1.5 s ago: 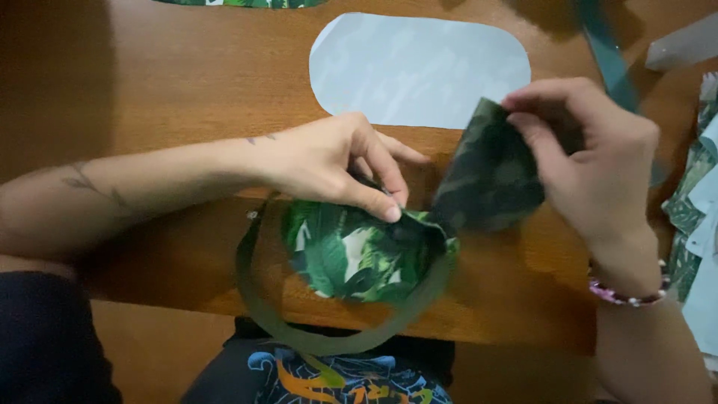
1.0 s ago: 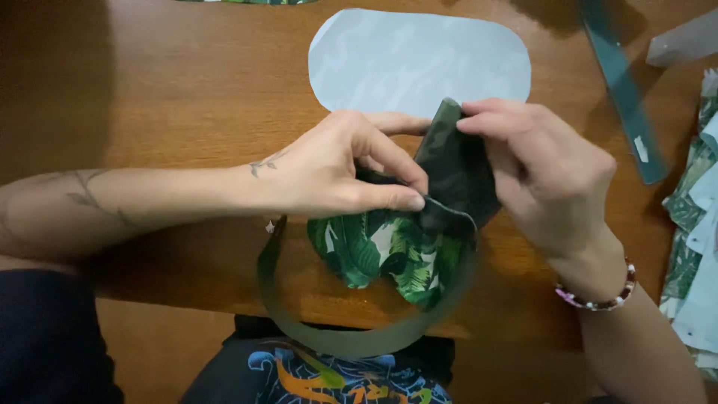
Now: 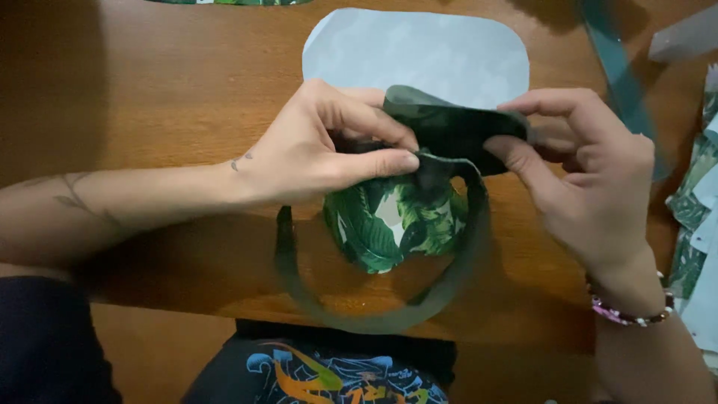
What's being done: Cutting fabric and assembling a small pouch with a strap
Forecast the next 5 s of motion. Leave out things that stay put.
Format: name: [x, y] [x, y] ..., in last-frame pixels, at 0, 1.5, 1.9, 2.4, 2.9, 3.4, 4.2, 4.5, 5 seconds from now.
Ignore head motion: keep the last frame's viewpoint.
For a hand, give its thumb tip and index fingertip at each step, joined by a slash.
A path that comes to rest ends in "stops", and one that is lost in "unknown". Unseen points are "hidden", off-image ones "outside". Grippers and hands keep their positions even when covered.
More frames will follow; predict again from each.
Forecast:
leaf-print fabric pouch with olive strap: [393, 218] [383, 236] [381, 222] [388, 208] [377, 224] [383, 250] [395, 237] [380, 266] [409, 176]
oval camouflage fabric piece with pale back: [454, 129] [473, 133] [477, 127] [486, 132] [469, 161] [480, 210] [482, 320] [491, 323] [443, 267]
left hand: [412, 161]/[420, 155] [409, 181]/[418, 174] [414, 170]/[416, 166] [413, 136]/[414, 134] [418, 173]/[425, 168] [431, 210]/[441, 209] [428, 191]/[432, 191] [420, 218]/[435, 215] [392, 213]/[401, 208]
right hand: [492, 141]/[509, 112] [524, 128]/[602, 120] [541, 132]/[608, 129] [524, 145]/[591, 194] [490, 174]/[537, 125] [443, 183]/[447, 180] [493, 238]/[497, 240] [501, 231]/[503, 236] [483, 307]/[476, 294]

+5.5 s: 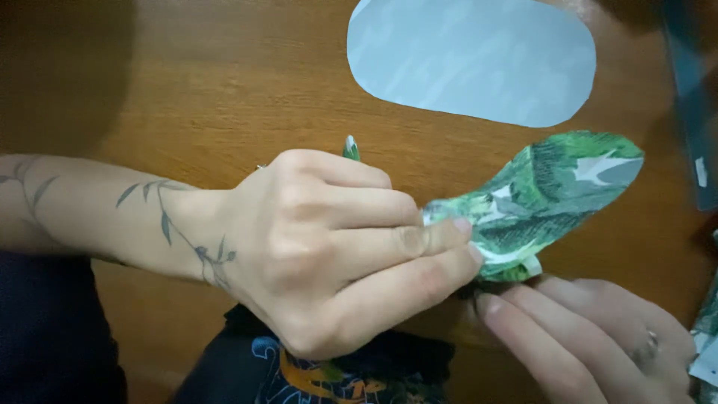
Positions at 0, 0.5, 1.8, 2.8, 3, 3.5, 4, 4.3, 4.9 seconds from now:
leaf-print fabric pouch with olive strap: [499, 219] [478, 219] [389, 300] [366, 306] [371, 317] [366, 318] [360, 312] [356, 292] [362, 277]
oval camouflage fabric piece with pale back: [473, 294] hidden [492, 361] [466, 344] [460, 341] [432, 337] [422, 328] [418, 292] [419, 299]
left hand: [444, 264]/[462, 243] [447, 260]/[464, 247] [440, 265]/[460, 258] [445, 285]/[451, 281] [445, 284]/[454, 282] [446, 287]/[454, 289] [447, 287]/[455, 276] [436, 264]/[436, 259] [438, 253]/[438, 251]
right hand: [492, 318]/[488, 302] [500, 276]/[494, 275] [499, 318]/[501, 296] [469, 317]/[494, 268] [465, 309]/[474, 265] [470, 303]/[474, 289] [466, 286]/[480, 285] [455, 267]/[471, 268] [485, 259]/[472, 257]

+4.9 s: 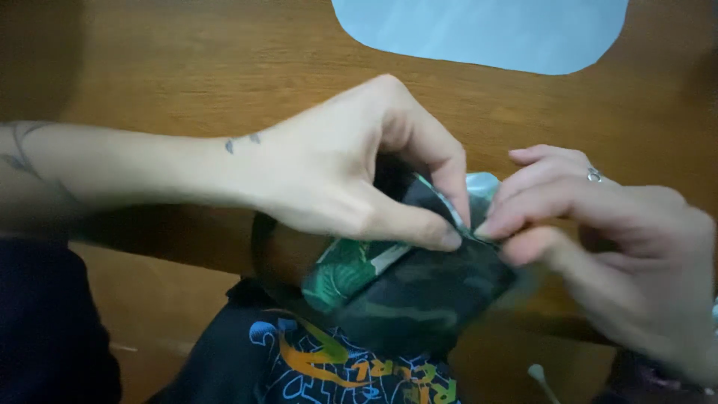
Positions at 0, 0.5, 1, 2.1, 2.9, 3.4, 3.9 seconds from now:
leaf-print fabric pouch with olive strap: [365, 260] [367, 234] [467, 192] [473, 196] [520, 184] [556, 254] [573, 197]
oval camouflage fabric piece with pale back: [432, 286] [437, 278] [431, 280] [452, 275] [598, 286] [563, 351] [556, 278]
left hand: [458, 237]/[457, 234] [444, 230]/[449, 217] [451, 236]/[454, 227] [442, 237]/[483, 200] [507, 209]/[530, 201] [577, 309]/[589, 275] [523, 282]/[534, 250]
right hand: [514, 242]/[495, 235] [523, 272]/[519, 223] [482, 250]/[479, 221] [493, 249]/[494, 231] [631, 222]/[630, 212] unknown

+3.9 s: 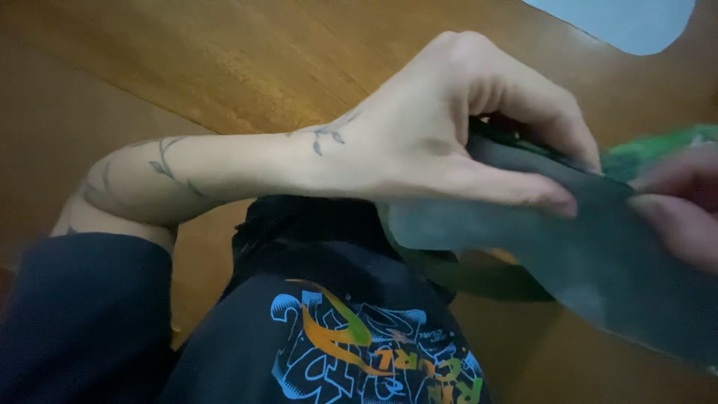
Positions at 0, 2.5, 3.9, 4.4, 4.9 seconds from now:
leaf-print fabric pouch with olive strap: [617, 163] [561, 185] [625, 200] [623, 195] [617, 199]
oval camouflage fabric piece with pale back: [595, 252] [615, 279] [608, 273] [595, 265] [594, 271]
left hand: [575, 215]/[586, 185] [511, 196]/[518, 189] [570, 184]/[557, 158] [572, 153]/[564, 184] [553, 208]/[577, 209]
right hand: [639, 202]/[637, 192] [686, 211]/[671, 223] [653, 257]/[642, 234] unknown

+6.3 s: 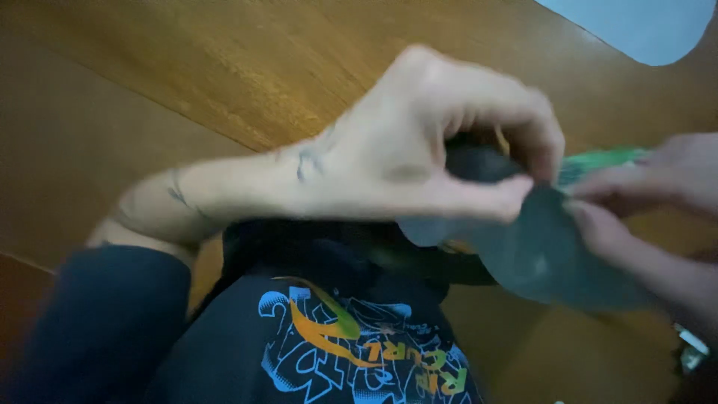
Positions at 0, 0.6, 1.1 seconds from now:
leaf-print fabric pouch with olive strap: [578, 168] [342, 237] [358, 256]
oval camouflage fabric piece with pale back: [538, 247] [458, 163] [449, 179]
left hand: [535, 180]/[546, 183] [485, 72]/[496, 83] [453, 98]/[476, 114]
right hand: [573, 217]/[567, 217] [500, 104]/[503, 100] [486, 128]/[488, 132]

